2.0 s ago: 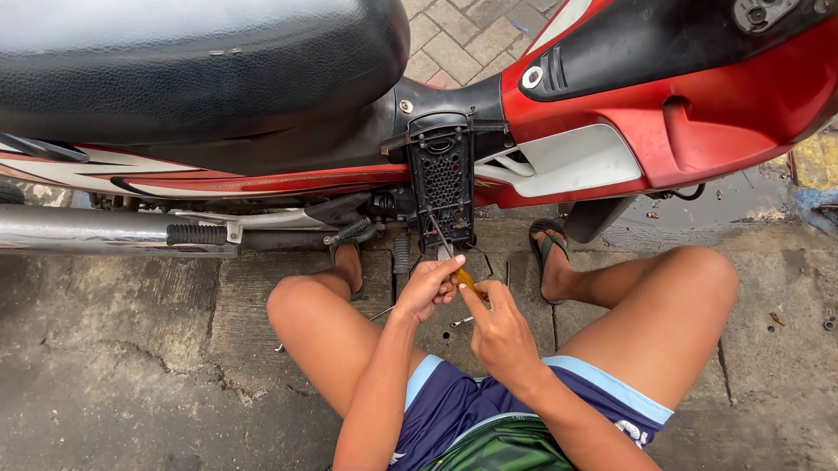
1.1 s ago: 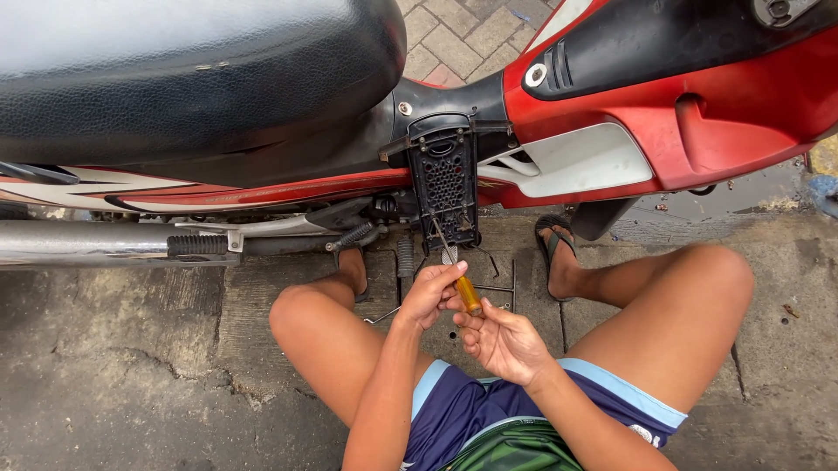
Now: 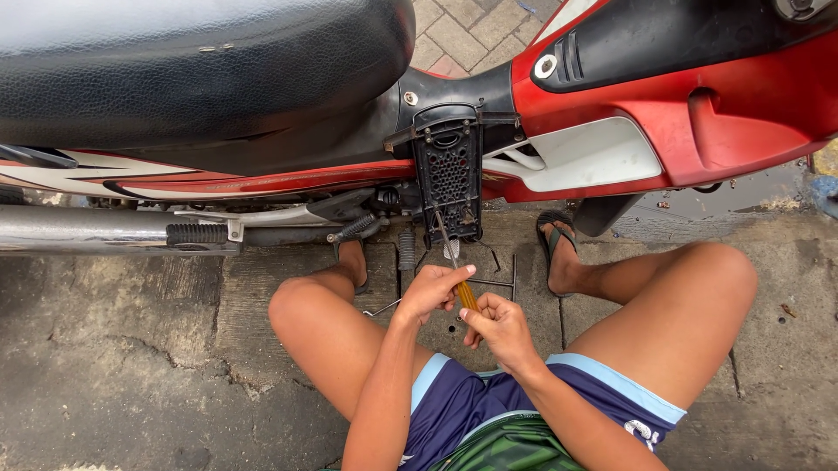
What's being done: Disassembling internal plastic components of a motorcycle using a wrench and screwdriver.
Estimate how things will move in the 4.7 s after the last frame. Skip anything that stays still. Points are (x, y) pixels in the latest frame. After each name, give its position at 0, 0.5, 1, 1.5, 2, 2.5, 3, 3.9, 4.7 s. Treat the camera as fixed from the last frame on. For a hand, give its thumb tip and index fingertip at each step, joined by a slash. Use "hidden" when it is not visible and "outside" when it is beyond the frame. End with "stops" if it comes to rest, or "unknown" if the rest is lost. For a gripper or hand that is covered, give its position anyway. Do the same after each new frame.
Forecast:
right hand: (461, 313)/(469, 322) (474, 317)/(489, 322) (461, 316)/(481, 316) (477, 310)/(465, 327) (463, 315)/(476, 334) (471, 316)/(488, 328) (460, 316)/(478, 324) (464, 311)/(487, 328) (478, 309)/(454, 326)

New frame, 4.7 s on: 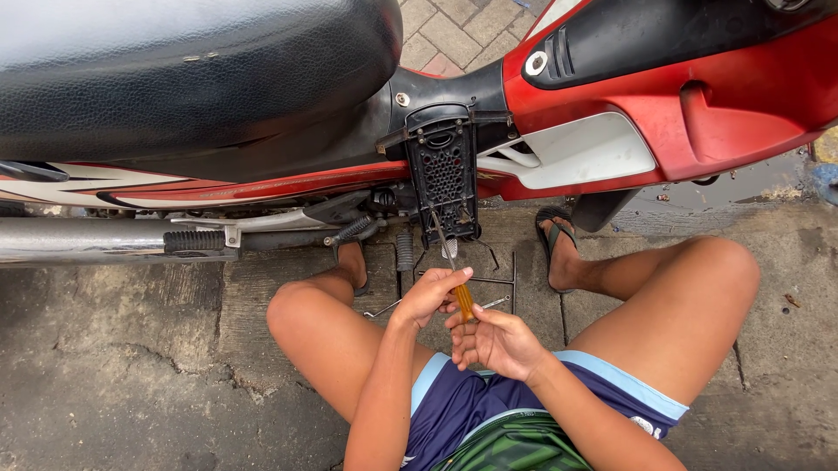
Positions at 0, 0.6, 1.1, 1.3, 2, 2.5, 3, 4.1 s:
right hand: (474, 307)/(451, 325) (455, 313)/(462, 329) (464, 311)/(482, 325) (458, 316)/(474, 323) (463, 308)/(483, 327) (462, 305)/(480, 310) (463, 306)/(464, 294) (463, 314)/(470, 298)

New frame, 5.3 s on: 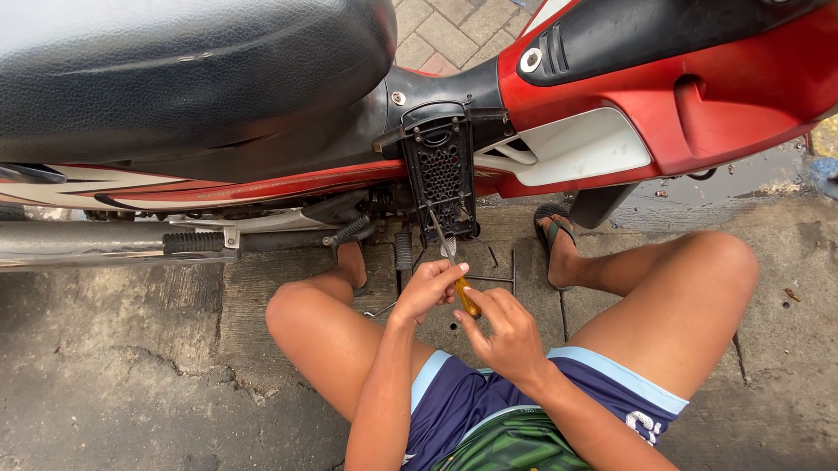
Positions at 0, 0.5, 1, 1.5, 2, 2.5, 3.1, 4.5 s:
left hand: (466, 266)/(458, 283) (465, 267)/(458, 282) (465, 264)/(462, 280) (426, 238)/(420, 225) (431, 226)/(428, 214) (427, 219)/(432, 214) (429, 215)/(435, 216) (432, 212)/(439, 213)
right hand: (459, 309)/(465, 291) (460, 311)/(461, 285) (465, 305)/(474, 285) (463, 308)/(469, 293) (467, 310)/(460, 300) (465, 318)/(463, 302) (480, 312)/(459, 308) (476, 309)/(470, 295)

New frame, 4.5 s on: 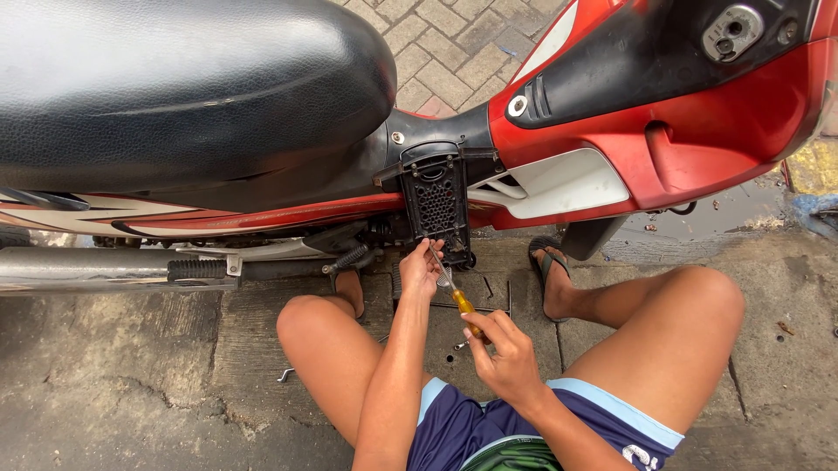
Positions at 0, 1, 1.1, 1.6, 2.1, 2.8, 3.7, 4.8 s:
yellow-handled screwdriver: (454, 289) (455, 288) (456, 287) (459, 289) (468, 296) (543, 313) (513, 283) hidden
left hand: (428, 240)/(435, 240) (427, 244)/(439, 241) (426, 244)/(440, 241) (428, 245)/(440, 241) (431, 246)/(441, 245) (470, 288)/(478, 295) (490, 282)/(492, 293) (461, 287)/(464, 289)
right hand: (469, 331)/(463, 317) (482, 328)/(470, 316) (482, 328)/(470, 317) (485, 328)/(471, 320) (494, 330)/(485, 322) (554, 280)/(555, 270) (501, 278)/(499, 276) (494, 260)/(494, 259)

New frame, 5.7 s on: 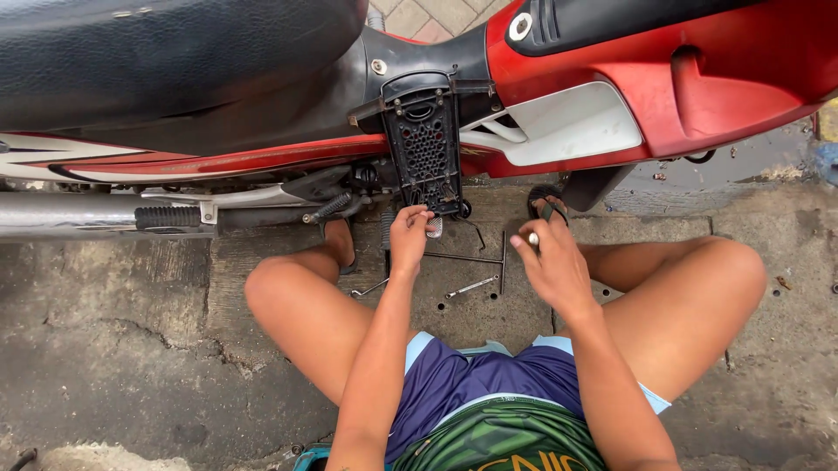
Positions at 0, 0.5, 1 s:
yellow-handled screwdriver: (533, 245) (476, 270) (464, 266)
left hand: (422, 215)/(426, 209) (413, 210)/(410, 195) (411, 208)/(409, 190)
right hand: (517, 237)/(524, 234) (508, 285)/(498, 275) (489, 306)/(477, 285)

